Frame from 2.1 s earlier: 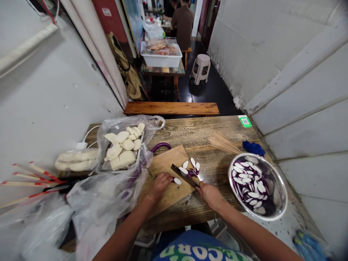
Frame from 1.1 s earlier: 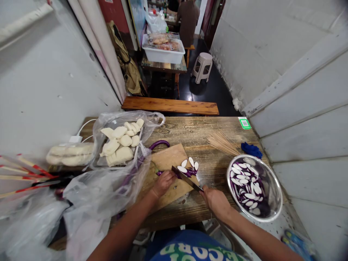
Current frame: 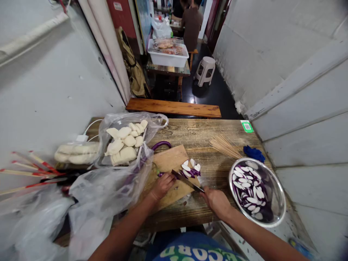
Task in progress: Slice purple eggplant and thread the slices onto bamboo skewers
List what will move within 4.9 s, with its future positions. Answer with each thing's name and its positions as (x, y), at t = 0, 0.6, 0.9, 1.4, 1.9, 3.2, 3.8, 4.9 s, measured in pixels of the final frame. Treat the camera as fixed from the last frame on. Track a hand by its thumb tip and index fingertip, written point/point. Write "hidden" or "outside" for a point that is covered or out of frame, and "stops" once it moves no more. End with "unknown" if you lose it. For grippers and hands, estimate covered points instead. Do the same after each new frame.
dark-bladed cleaver: (188, 181) (182, 178) (184, 178) (185, 181) (180, 179) (183, 179) hidden hidden
left hand: (173, 184)/(177, 181) (167, 183)/(172, 179) (165, 183)/(171, 178) (169, 182)/(174, 179) (170, 182)/(174, 179) (171, 181)/(175, 178) (169, 182)/(173, 180) (164, 182)/(170, 178)
right hand: (203, 193)/(205, 194) (195, 188)/(198, 189) (196, 188)/(199, 188) (200, 192)/(202, 193) (194, 189)/(197, 190) (197, 188)/(200, 189) unknown

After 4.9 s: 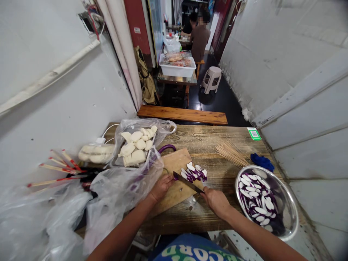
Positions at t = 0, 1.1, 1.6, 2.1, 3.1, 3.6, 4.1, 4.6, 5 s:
dark-bladed cleaver: hidden (189, 184) (188, 185) (192, 186) (202, 189) (242, 207) (281, 215) (282, 217) (229, 190)
short purple eggplant piece: (171, 177) (171, 177) (171, 177) (171, 178) (142, 186) hidden hidden hidden hidden
left hand: (172, 184)/(177, 180) (172, 183)/(177, 180) (173, 182)/(177, 179) (172, 181)/(176, 178) (144, 189)/(144, 182) (235, 188)/(232, 182) unknown

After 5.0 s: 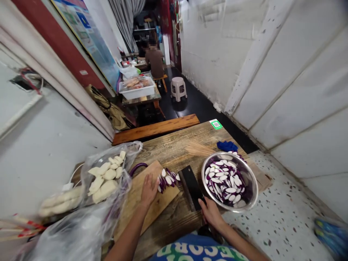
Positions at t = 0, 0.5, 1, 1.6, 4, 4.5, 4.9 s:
dark-bladed cleaver: (192, 188) (194, 188) (187, 179) (228, 180) hidden hidden hidden
long curved purple eggplant: (129, 175) (129, 175) (129, 175) (129, 175) (129, 175) (129, 175) (141, 178)
wooden cutting board: (146, 199) (146, 199) (146, 199) (146, 199) (143, 205) (158, 215) (159, 206)
small pile of eggplant slices: (168, 180) (173, 178) (179, 174) (218, 174) hidden hidden hidden
left hand: (159, 181)/(154, 172) (174, 186)/(172, 172) (184, 176)/(179, 168) (219, 177)/(220, 167) (143, 181)/(137, 177) (160, 190)/(152, 183) (142, 171)/(144, 165)
right hand: (200, 200)/(200, 205) (196, 197)/(196, 205) (188, 185)/(187, 191) (233, 197)/(231, 203) unknown

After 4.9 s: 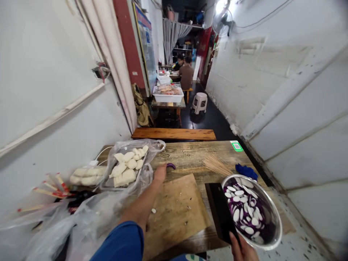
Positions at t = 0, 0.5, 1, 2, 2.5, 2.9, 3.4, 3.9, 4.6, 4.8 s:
dark-bladed cleaver: hidden (216, 215) (213, 216) (207, 216) (207, 225) (206, 226) (207, 223) (206, 218) (206, 223) (206, 219)
long curved purple eggplant: (159, 174) (163, 183) (162, 205) (165, 204) (165, 203) (166, 202) (165, 203) stops
left hand: (165, 168)/(167, 163) (184, 174)/(186, 165) (186, 202)/(188, 196) (195, 204)/(197, 205) stops

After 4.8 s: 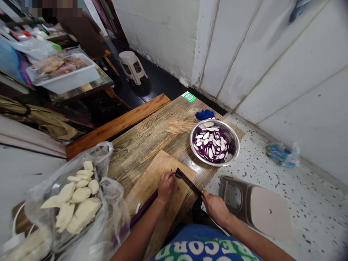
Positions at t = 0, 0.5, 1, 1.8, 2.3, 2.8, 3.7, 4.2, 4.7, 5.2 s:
dark-bladed cleaver: (190, 183) (189, 188) (187, 182) (186, 182) (186, 182) (187, 182) (186, 183) (183, 180) (184, 179) (187, 180)
long curved purple eggplant: (149, 202) (148, 204) (148, 203) (144, 208) (144, 207) (143, 207) (144, 206) (146, 202) stops
left hand: (174, 179)/(177, 177) (174, 180)/(176, 178) (173, 179)/(175, 178) (168, 182)/(171, 179) (169, 183)/(172, 181) (169, 183)/(173, 180) (170, 185)/(173, 180) (170, 185)/(172, 179) (170, 185)/(172, 181) (168, 185)/(170, 178)
right hand: (204, 198)/(203, 198) (208, 203)/(203, 201) (205, 198)/(201, 196) (205, 196)/(203, 195) (203, 192)/(202, 192) (205, 191)/(203, 192) (203, 188)/(202, 190) (206, 187)/(202, 188) (206, 183)/(202, 184) (208, 185)/(205, 185)

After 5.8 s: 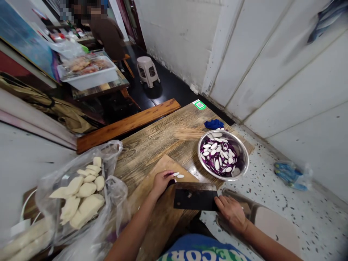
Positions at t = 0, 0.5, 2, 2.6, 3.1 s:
dark-bladed cleaver: (196, 197) (201, 200) (190, 196) (188, 193) (181, 188)
long curved purple eggplant: (147, 199) (146, 207) (149, 207) (147, 210) (145, 211)
left hand: (174, 175)/(175, 172) (172, 183)/(175, 179) (175, 193)/(178, 187) (175, 194)/(178, 190) (173, 195)/(177, 191)
right hand: (217, 206)/(215, 200) (222, 216)/(219, 213) (216, 212)/(210, 211) (205, 204)/(205, 204) (197, 197)/(200, 198)

